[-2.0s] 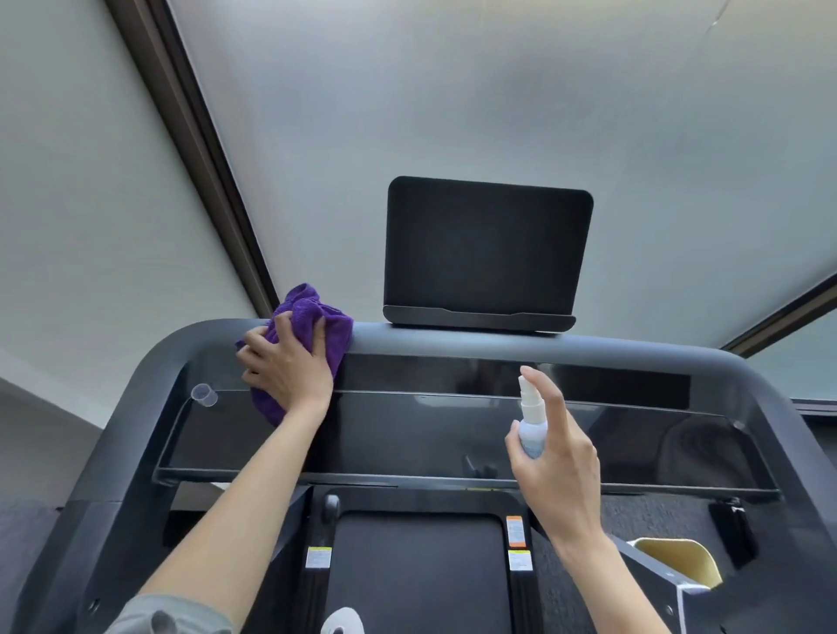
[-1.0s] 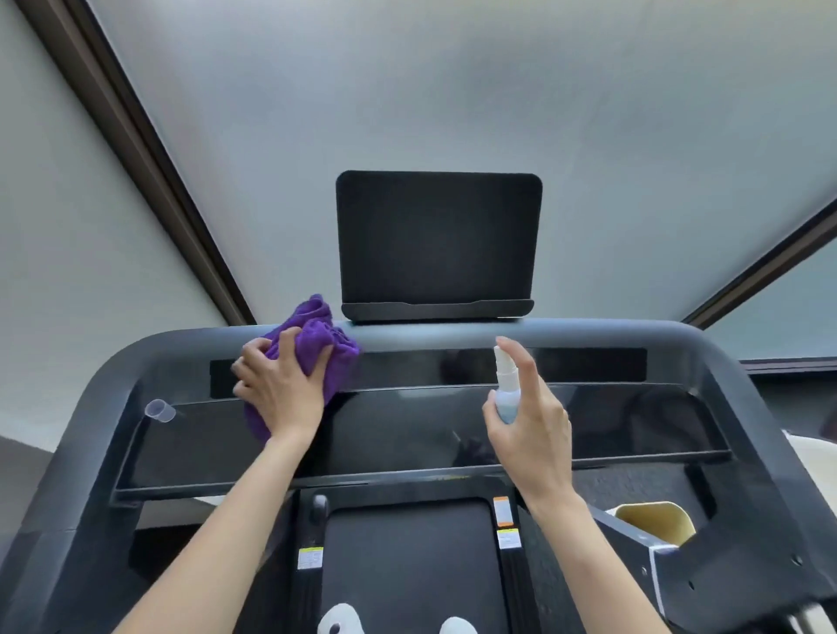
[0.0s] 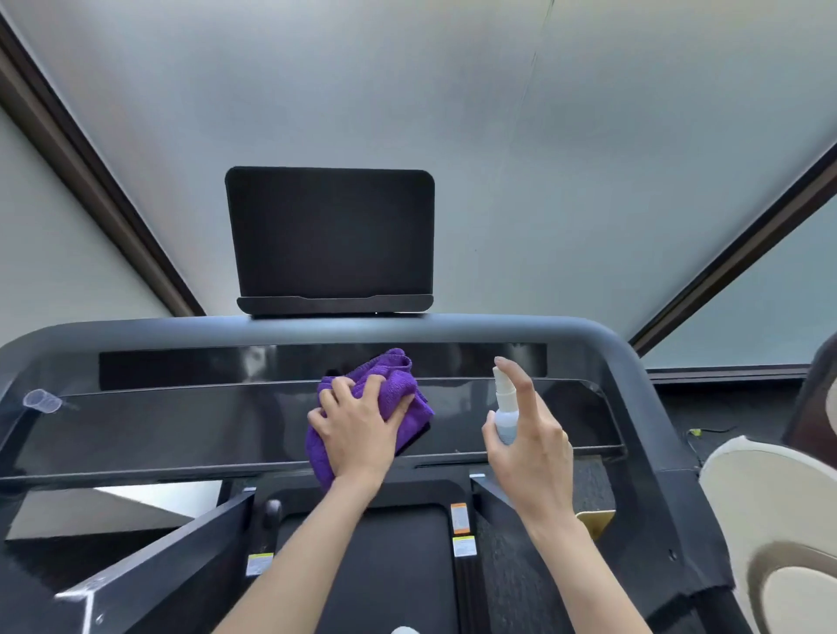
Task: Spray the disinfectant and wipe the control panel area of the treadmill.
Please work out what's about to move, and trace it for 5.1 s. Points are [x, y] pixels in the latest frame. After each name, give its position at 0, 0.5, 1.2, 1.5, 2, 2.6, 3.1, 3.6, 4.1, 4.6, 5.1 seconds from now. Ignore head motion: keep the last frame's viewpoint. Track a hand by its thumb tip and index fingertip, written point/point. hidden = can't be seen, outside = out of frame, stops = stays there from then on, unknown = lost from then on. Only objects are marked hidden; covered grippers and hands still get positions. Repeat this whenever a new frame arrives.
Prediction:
purple cloth: [374, 403] [308, 395] [313, 396] [325, 392] [329, 390] [262, 378] [398, 364] [513, 358] [474, 346] [461, 357] [475, 393]
small spray bottle: [507, 418] [517, 387] [531, 436] [569, 402] [600, 454] [546, 444] [559, 413] [602, 415] [624, 411] [650, 419] [640, 445]
left hand: [410, 400]/[377, 391] [332, 381]/[297, 384] [340, 400]/[307, 391] [353, 394]/[322, 387] [357, 394]/[325, 385] [284, 361]/[253, 365] [417, 371]/[398, 351] [545, 364]/[521, 344] [502, 344]/[479, 333] [489, 361]/[465, 347] [504, 397]/[480, 379]
right hand: [491, 419]/[499, 360] [504, 386]/[514, 332] [518, 440]/[531, 381] [558, 403]/[579, 346] [584, 452]/[614, 404] [529, 441]/[552, 388] [540, 410]/[559, 354] [580, 413]/[598, 359] [603, 409]/[624, 356] [627, 416]/[655, 364] [616, 440]/[647, 390]

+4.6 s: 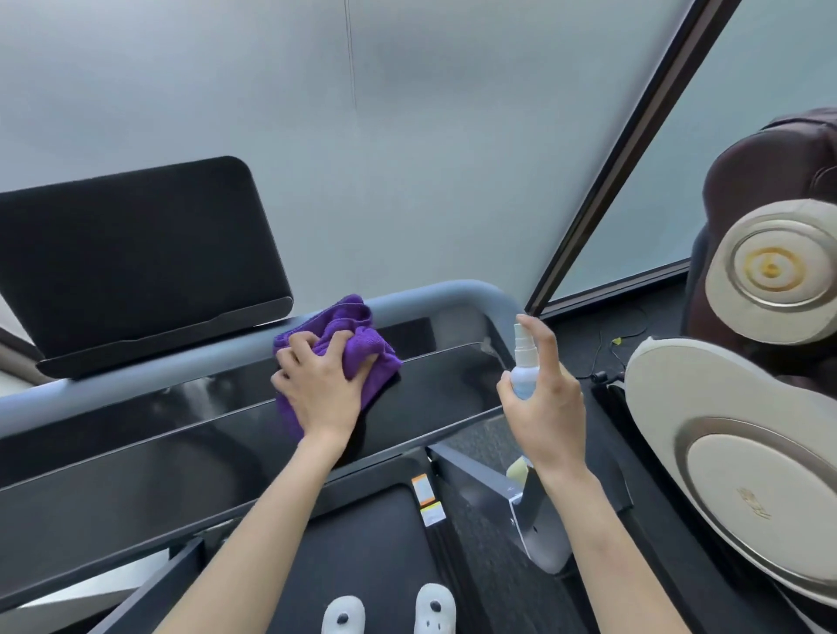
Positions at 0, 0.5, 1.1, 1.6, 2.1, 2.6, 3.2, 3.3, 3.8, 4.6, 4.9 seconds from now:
purple cloth: [340, 356] [362, 391] [281, 415] [308, 409] [226, 441] [393, 375] [364, 382] [368, 378] [454, 331] [445, 391] [414, 376]
small spray bottle: [526, 375] [518, 406] [387, 389] [388, 391] [387, 402] [528, 419] [557, 403] [562, 403] [578, 420] [560, 412] [513, 387]
left hand: [370, 352]/[343, 343] [391, 387]/[367, 373] [316, 406]/[289, 398] [345, 408]/[318, 393] [276, 439]/[235, 422] [438, 379]/[403, 359] [395, 384]/[366, 369] [398, 380]/[369, 366] [487, 335]/[464, 325] [480, 400]/[456, 386] [449, 386]/[423, 370]
right hand: [507, 376]/[517, 319] [498, 406]/[512, 349] [373, 391]/[371, 332] [373, 393]/[371, 332] [376, 402]/[370, 340] [508, 416]/[524, 358] [541, 397]/[560, 349] [545, 393]/[567, 347] [554, 410]/[582, 358] [536, 406]/[562, 352] [492, 383]/[508, 327]

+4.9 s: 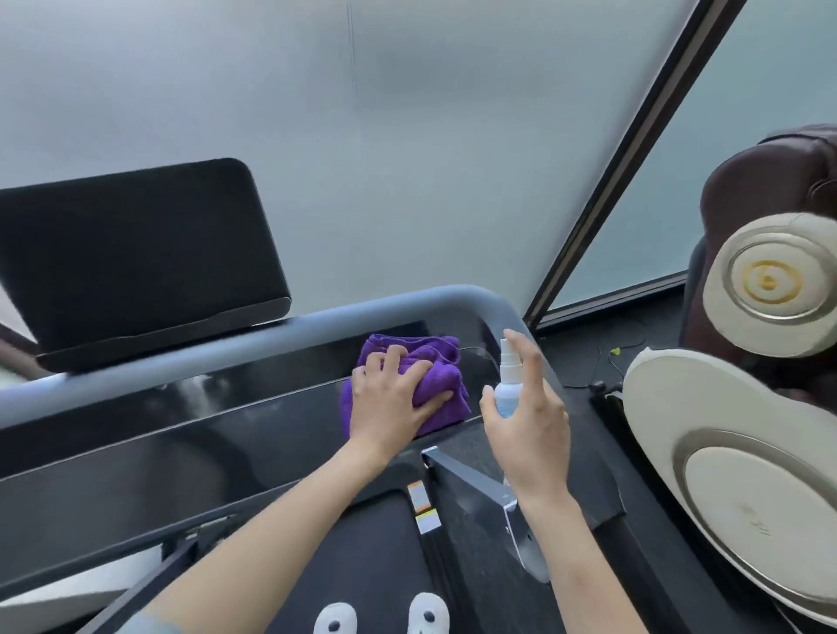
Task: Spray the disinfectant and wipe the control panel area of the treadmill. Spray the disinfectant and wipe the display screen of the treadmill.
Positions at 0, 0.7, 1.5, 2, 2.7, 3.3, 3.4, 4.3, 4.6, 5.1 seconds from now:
purple cloth: [413, 379] [205, 464] [54, 401] outside [20, 251] [17, 268] [70, 248] [98, 248] [178, 202] [215, 178]
small spray bottle: [510, 391] [313, 265] [171, 271] [108, 270] [178, 276] [195, 284] [192, 284] [242, 271] [259, 261] [286, 254]
left hand: [448, 390]/[423, 373] [231, 445]/[200, 455] [62, 382]/[42, 382] outside [50, 251]/[7, 243] [44, 270]/[2, 266] [105, 266]/[56, 246] [129, 262]/[86, 244] [213, 234]/[178, 198] [253, 195]/[221, 166]
right hand: [489, 387]/[506, 332] [293, 274]/[283, 199] [190, 276]/[127, 196] [120, 274]/[55, 201] [176, 284]/[135, 216] [194, 293]/[154, 224] [192, 293]/[154, 224] [238, 277]/[214, 209] [251, 266]/[231, 198] [277, 262]/[262, 192]

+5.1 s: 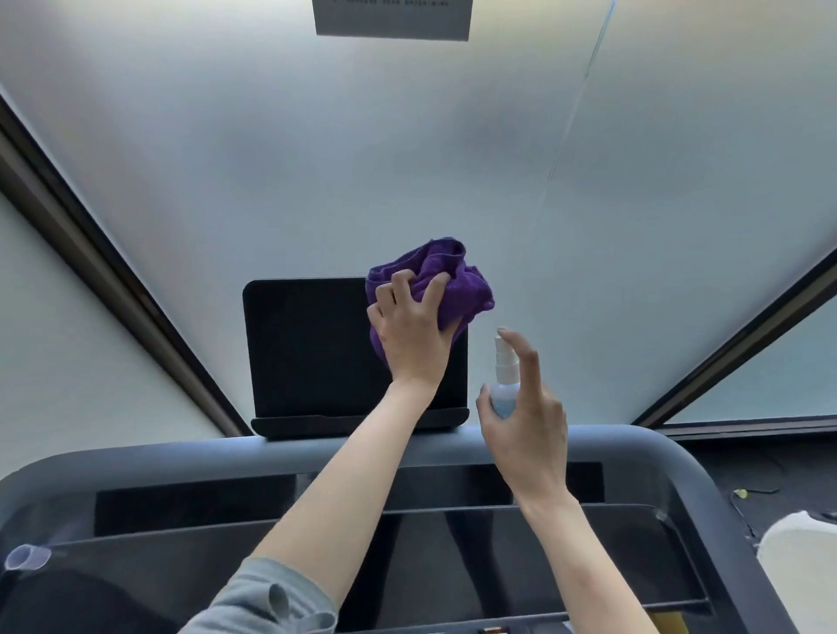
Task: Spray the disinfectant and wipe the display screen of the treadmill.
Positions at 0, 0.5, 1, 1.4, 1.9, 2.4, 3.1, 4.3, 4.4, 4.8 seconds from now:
purple cloth: [430, 290] [384, 313] [313, 355] [395, 376] [401, 406] [313, 401] [275, 409] [389, 389] [404, 400] [414, 409]
small spray bottle: [505, 391] [537, 395] [494, 396] [489, 409] [521, 415] [462, 420] [452, 426] [534, 441] [546, 440] [575, 455]
left hand: [459, 310]/[439, 282] [408, 334]/[386, 313] [334, 373]/[308, 351] [419, 403]/[405, 374] [414, 437]/[410, 401] [333, 428]/[310, 396] [308, 405]/[275, 399] [423, 408]/[402, 389] [453, 414]/[434, 397] [451, 436]/[434, 408]
right hand: [486, 390]/[501, 332] [514, 393]/[536, 337] [473, 394]/[489, 339] [466, 406]/[483, 353] [498, 409]/[523, 359] [447, 416]/[458, 363] [434, 424]/[445, 371] [510, 435]/[537, 382] [524, 435]/[549, 383] [553, 448]/[583, 399]

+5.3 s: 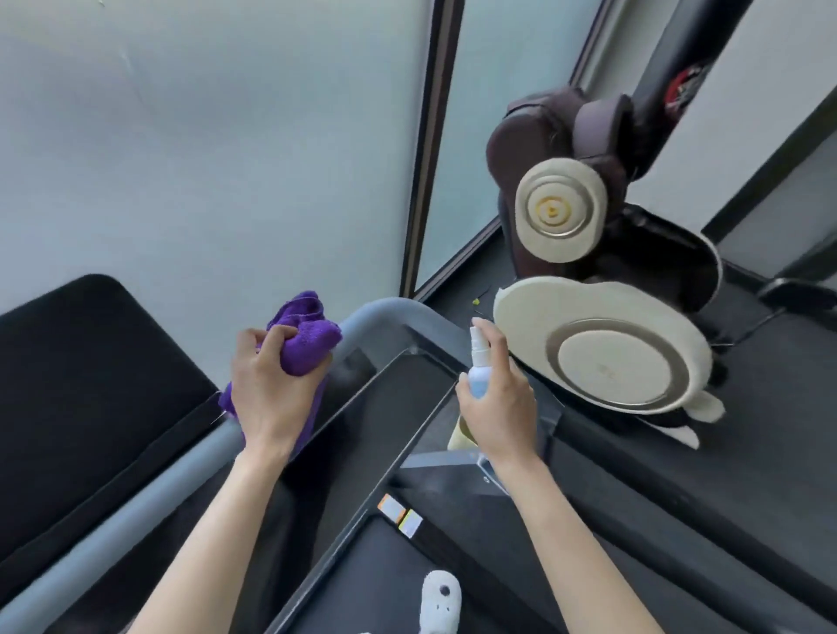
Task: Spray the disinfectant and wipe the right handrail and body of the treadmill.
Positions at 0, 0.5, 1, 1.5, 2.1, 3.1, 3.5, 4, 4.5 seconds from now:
purple cloth: [290, 353] [384, 389] [385, 390] [385, 390] [392, 365] [381, 301] [434, 335] [472, 354] [510, 363]
small spray bottle: [480, 374] [558, 353] [534, 334] [587, 392] [564, 385] [568, 360] [561, 360] [581, 379] [596, 382]
left hand: [329, 348]/[304, 335] [414, 378]/[390, 370] [418, 384]/[391, 372] [415, 389]/[390, 376] [402, 358]/[382, 337] [410, 293]/[383, 289] [448, 339]/[432, 318] [494, 365]/[475, 347] [549, 374]/[526, 361]
right hand: [466, 376]/[474, 319] [552, 357]/[554, 300] [532, 340]/[530, 293] [570, 396]/[582, 347] [549, 390]/[560, 341] [553, 363]/[564, 317] [544, 363]/[556, 315] [564, 381]/[575, 333] [580, 384]/[593, 336]

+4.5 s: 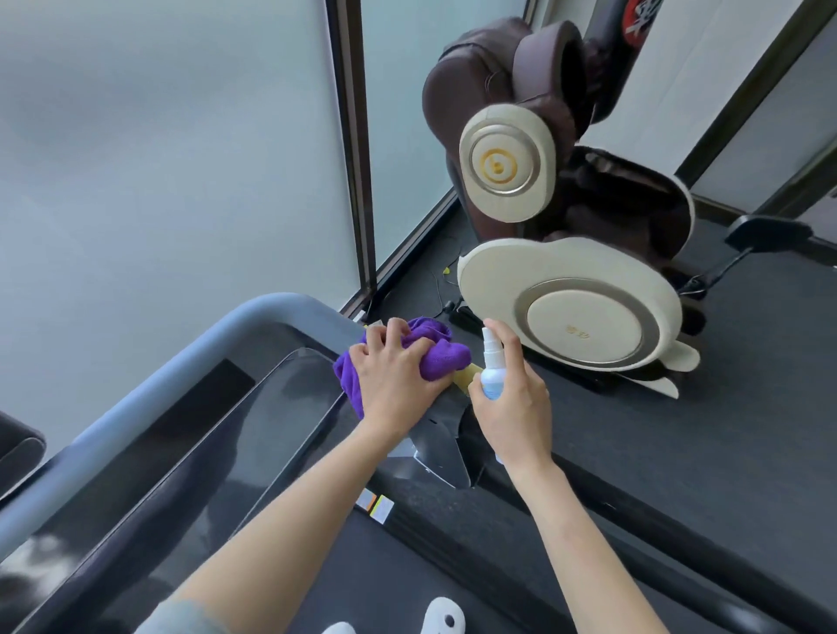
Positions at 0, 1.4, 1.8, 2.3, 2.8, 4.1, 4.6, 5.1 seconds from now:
purple cloth: [408, 357] [387, 361] [407, 374] [412, 380] [461, 447] outside outside outside
small spray bottle: [493, 375] [611, 494] [670, 554] outside outside outside outside outside
left hand: [451, 367]/[429, 352] [416, 354]/[395, 343] [428, 375]/[406, 360] [436, 386]/[417, 359] [487, 447]/[467, 416] outside outside outside
right hand: [477, 378]/[487, 321] [595, 494]/[610, 433] [653, 554]/[675, 492] outside/[763, 574] outside outside outside outside

